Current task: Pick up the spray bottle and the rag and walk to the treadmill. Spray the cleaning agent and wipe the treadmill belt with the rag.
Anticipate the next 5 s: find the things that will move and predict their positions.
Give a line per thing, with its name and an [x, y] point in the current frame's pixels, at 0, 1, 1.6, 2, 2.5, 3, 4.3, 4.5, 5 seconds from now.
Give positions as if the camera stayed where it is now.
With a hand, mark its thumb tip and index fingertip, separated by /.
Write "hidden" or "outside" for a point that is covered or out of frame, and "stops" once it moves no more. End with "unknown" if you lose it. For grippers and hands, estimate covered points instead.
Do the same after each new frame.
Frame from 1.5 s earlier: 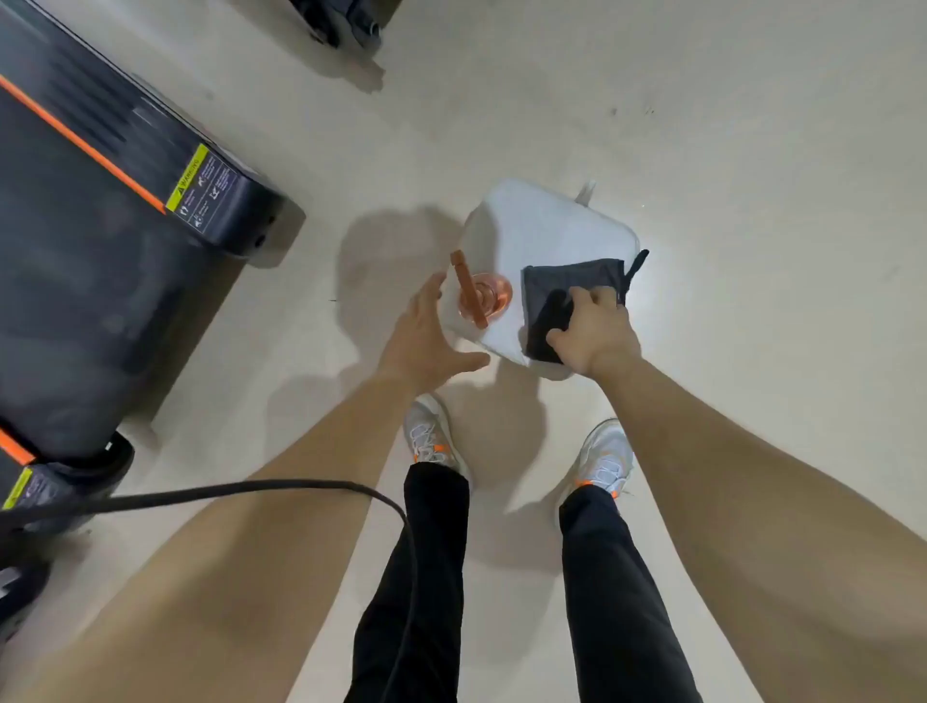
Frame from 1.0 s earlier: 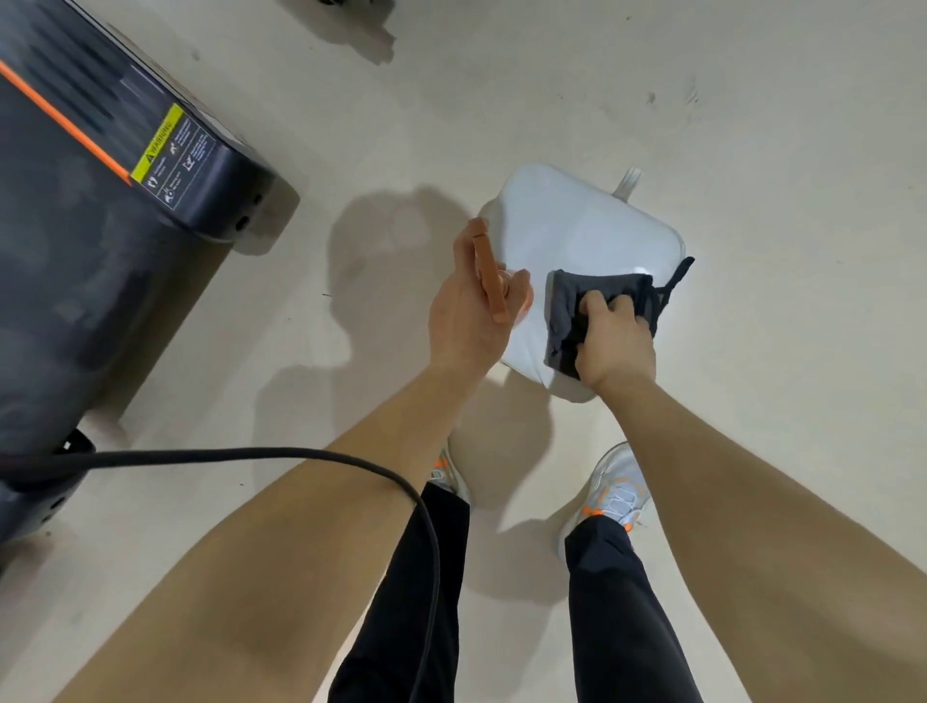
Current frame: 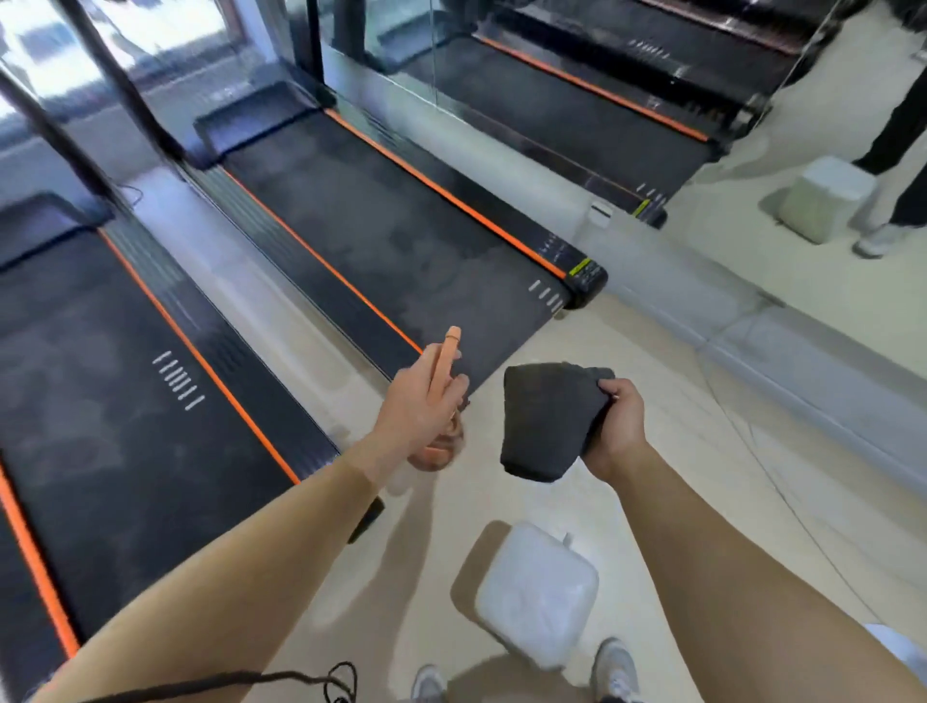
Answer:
orange translucent spray bottle: [439, 420] [556, 157] [405, 66] [339, 36] [277, 19] [251, 97] [264, 173] [264, 174] [262, 183]
dark gray rag: [550, 417] [564, 79] [410, 37] [340, 13] [294, 0] [280, 77] [293, 141] [293, 141] [278, 156]
left hand: [458, 376]/[459, 363] [563, 59]/[530, 68] [411, 23]/[397, 13] outside outside [243, 75]/[242, 78] [257, 150]/[259, 159] [258, 150]/[261, 161] [255, 163]/[257, 170]
right hand: [600, 385]/[566, 376] [572, 59]/[542, 68] [415, 25]/[421, 44] outside/[330, 33] outside/[290, 5] [271, 75]/[280, 81] [296, 150]/[293, 138] [296, 149]/[293, 138] [282, 166]/[275, 156]

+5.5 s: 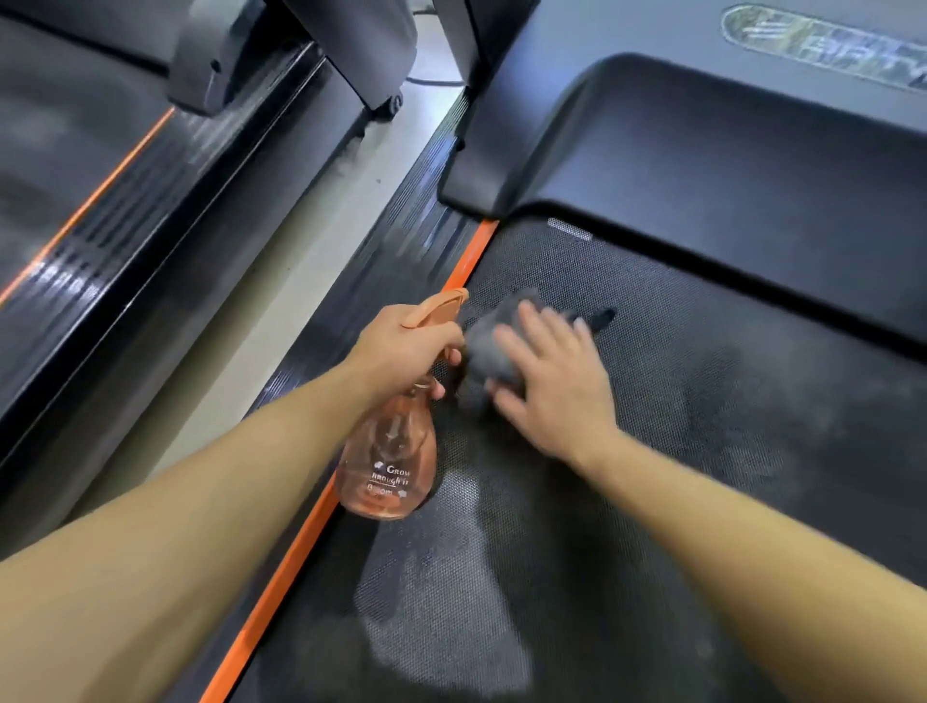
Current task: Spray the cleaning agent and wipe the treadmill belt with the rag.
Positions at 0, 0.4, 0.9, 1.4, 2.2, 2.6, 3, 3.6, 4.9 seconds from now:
orange translucent spray bottle: [395, 432] [390, 441] [361, 484] [300, 542] [282, 522] [314, 512] [424, 504] [475, 535] [400, 511]
dark gray rag: [507, 345] [545, 280] [475, 492] [474, 506] [421, 458] [487, 344] [508, 566] [617, 583] [654, 383]
left hand: [457, 339]/[462, 337] [456, 339]/[462, 319] [441, 386]/[443, 387] [394, 444]/[398, 432] [368, 412]/[382, 385] [404, 416]/[414, 385] [540, 451]/[539, 416] [595, 492]/[573, 500] [515, 441]/[532, 411]
right hand: [497, 390]/[507, 338] [532, 318]/[548, 274] [478, 555]/[473, 487] [477, 563]/[478, 490] [432, 514]/[424, 445] [481, 390]/[493, 342] [533, 646]/[511, 556] [619, 661]/[619, 572] [633, 426]/[659, 375]

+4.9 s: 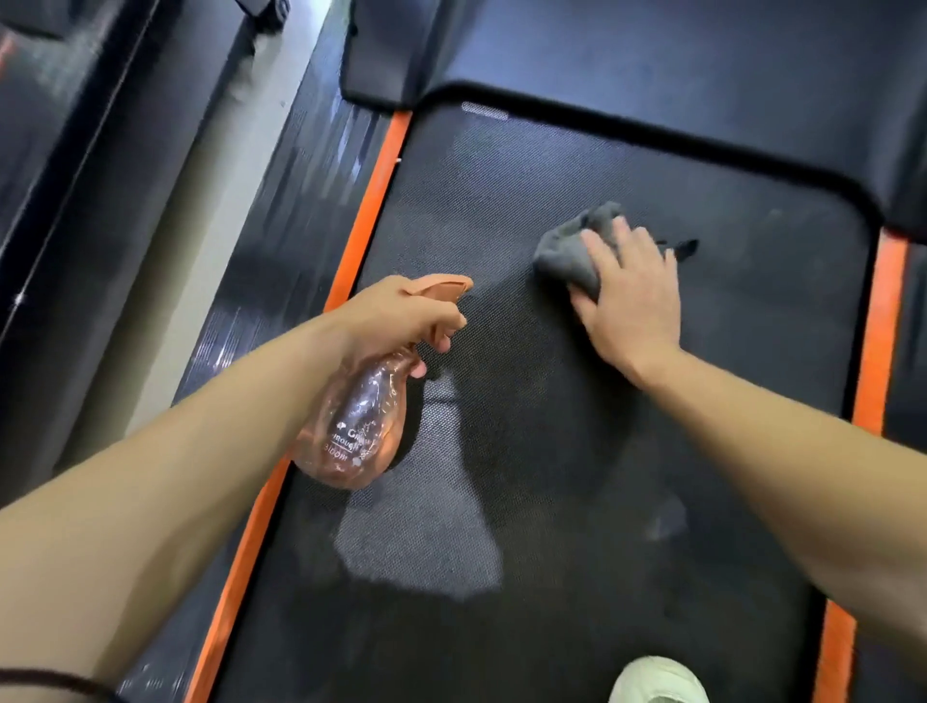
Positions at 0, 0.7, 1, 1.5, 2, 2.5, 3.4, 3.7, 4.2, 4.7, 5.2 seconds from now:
orange translucent spray bottle: [365, 403] [574, 320] [604, 304] [676, 298] [587, 301] [561, 308] [499, 341] [552, 415] [553, 449] [606, 512] [563, 543]
dark gray rag: [585, 251] [721, 366] [728, 385] [730, 390] [779, 214] [778, 212] [582, 388] [710, 467] [700, 492] [678, 569] [653, 613]
left hand: [460, 319]/[473, 291] [690, 275]/[670, 275] [746, 264]/[705, 266] [812, 266]/[785, 271] [713, 252]/[681, 265] [674, 258]/[651, 270] [597, 283]/[587, 292] [683, 384]/[656, 382] [679, 418]/[659, 424] [733, 491]/[722, 503] [687, 516]/[670, 525]
right hand: [572, 295]/[589, 243] [698, 403]/[730, 347] [703, 431]/[739, 371] [704, 434]/[742, 377] [752, 237]/[795, 190] [754, 245]/[784, 198] [585, 440]/[571, 371] [671, 528]/[713, 444] [672, 559]/[702, 455] [638, 605]/[677, 543] [613, 657]/[642, 587]

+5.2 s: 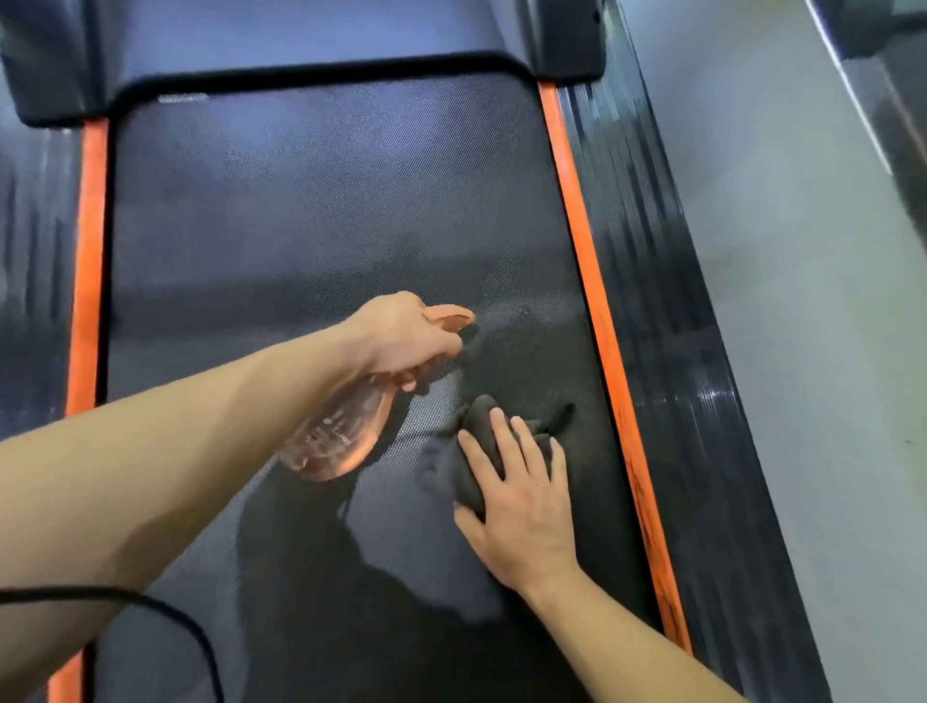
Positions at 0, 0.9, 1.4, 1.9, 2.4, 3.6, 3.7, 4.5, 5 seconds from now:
orange translucent spray bottle: [352, 416] [210, 469] [275, 442] [249, 463] [67, 635] outside outside outside outside
dark gray rag: [485, 454] [400, 401] [498, 388] [474, 338] [308, 498] [156, 344] [145, 364] [220, 630] [265, 546]
left hand: [451, 350]/[433, 360] [293, 363]/[285, 383] [357, 346]/[349, 362] [328, 369]/[328, 378] [169, 494]/[162, 509] [40, 583]/[43, 605] [33, 586]/[32, 613] [55, 604]/[37, 630] outside
right hand: [463, 505]/[472, 438] [418, 440]/[394, 391] [487, 429]/[497, 368] [450, 370]/[474, 322] [285, 564]/[302, 486] [156, 383]/[145, 329] [151, 411]/[140, 353] [263, 663]/[193, 627] [274, 598]/[260, 531]

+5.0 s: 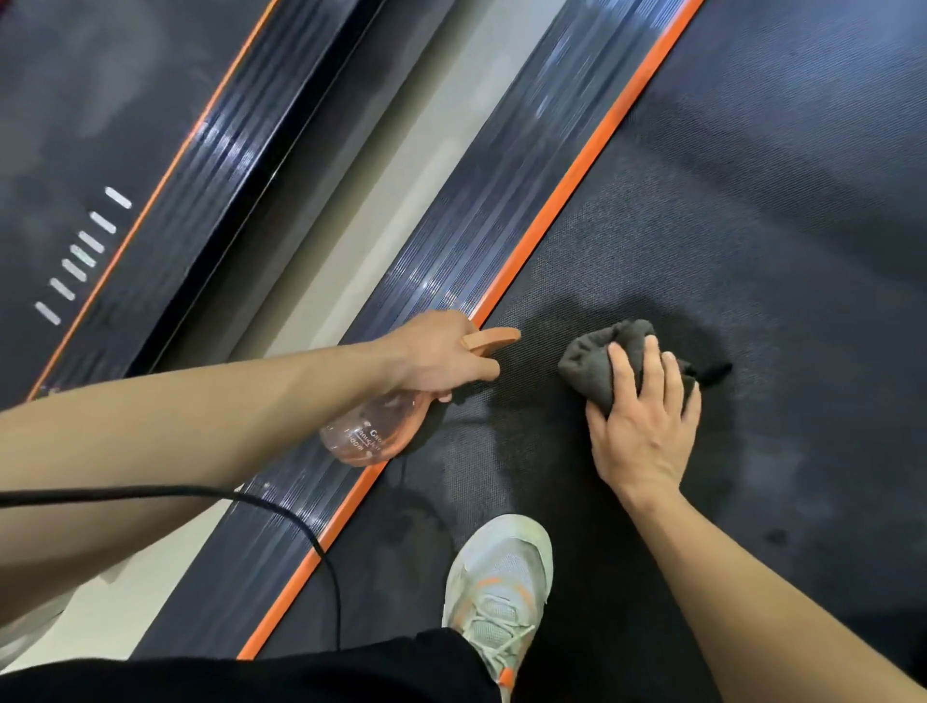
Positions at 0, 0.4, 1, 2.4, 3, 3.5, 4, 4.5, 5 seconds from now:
orange translucent spray bottle: [388, 412] [342, 444] [372, 378] [481, 355] [499, 333] [644, 291] [846, 370] [766, 387] [725, 447]
dark gray rag: [616, 365] [647, 280] [571, 274] [785, 328] [794, 289] [862, 239] [816, 525] [828, 522] [811, 595]
left hand: [494, 365]/[470, 373] [444, 398]/[414, 398] [466, 325]/[444, 327] [612, 343]/[583, 333] [621, 298]/[607, 288] [790, 264]/[809, 253] outside [914, 425]/outside [873, 476]/[841, 465]
right hand: [592, 403]/[622, 352] [619, 300]/[658, 265] [573, 323]/[575, 263] [740, 343]/[790, 312] [751, 328]/[811, 284] [828, 262]/[894, 218] [746, 544]/[850, 525] [776, 535]/[852, 519] [734, 588]/[834, 596]

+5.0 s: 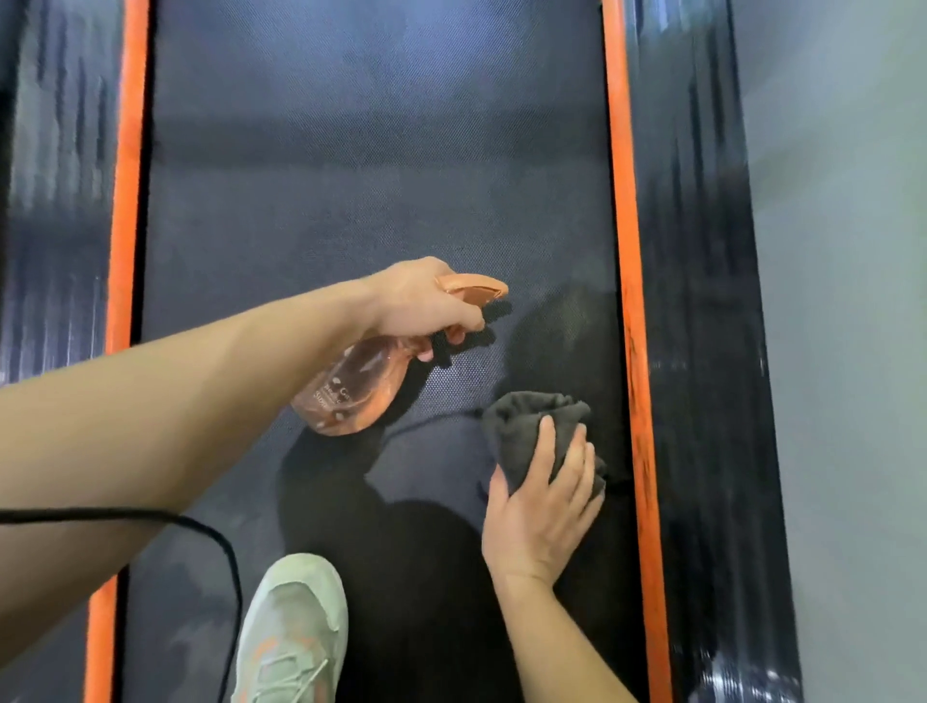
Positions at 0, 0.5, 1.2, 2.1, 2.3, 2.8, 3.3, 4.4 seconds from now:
orange translucent spray bottle: [366, 374] [383, 382] [261, 434] [182, 576] [211, 569] [218, 564] [119, 627] [34, 669]
dark gray rag: [539, 436] [540, 448] [493, 387] [473, 292] [478, 351] [494, 540] [417, 525] [273, 573]
left hand: [473, 320]/[466, 325] [497, 329]/[482, 337] [380, 359]/[376, 359] [284, 475]/[258, 481] [323, 478]/[290, 479] [324, 505]/[311, 502] [232, 554]/[214, 550] [123, 558]/[150, 532]
right hand: [493, 473]/[548, 425] [494, 487]/[552, 438] [475, 432]/[500, 369] [442, 315]/[475, 266] [458, 385]/[485, 339] [448, 560]/[502, 528] [384, 560]/[421, 512] [308, 608]/[249, 564]

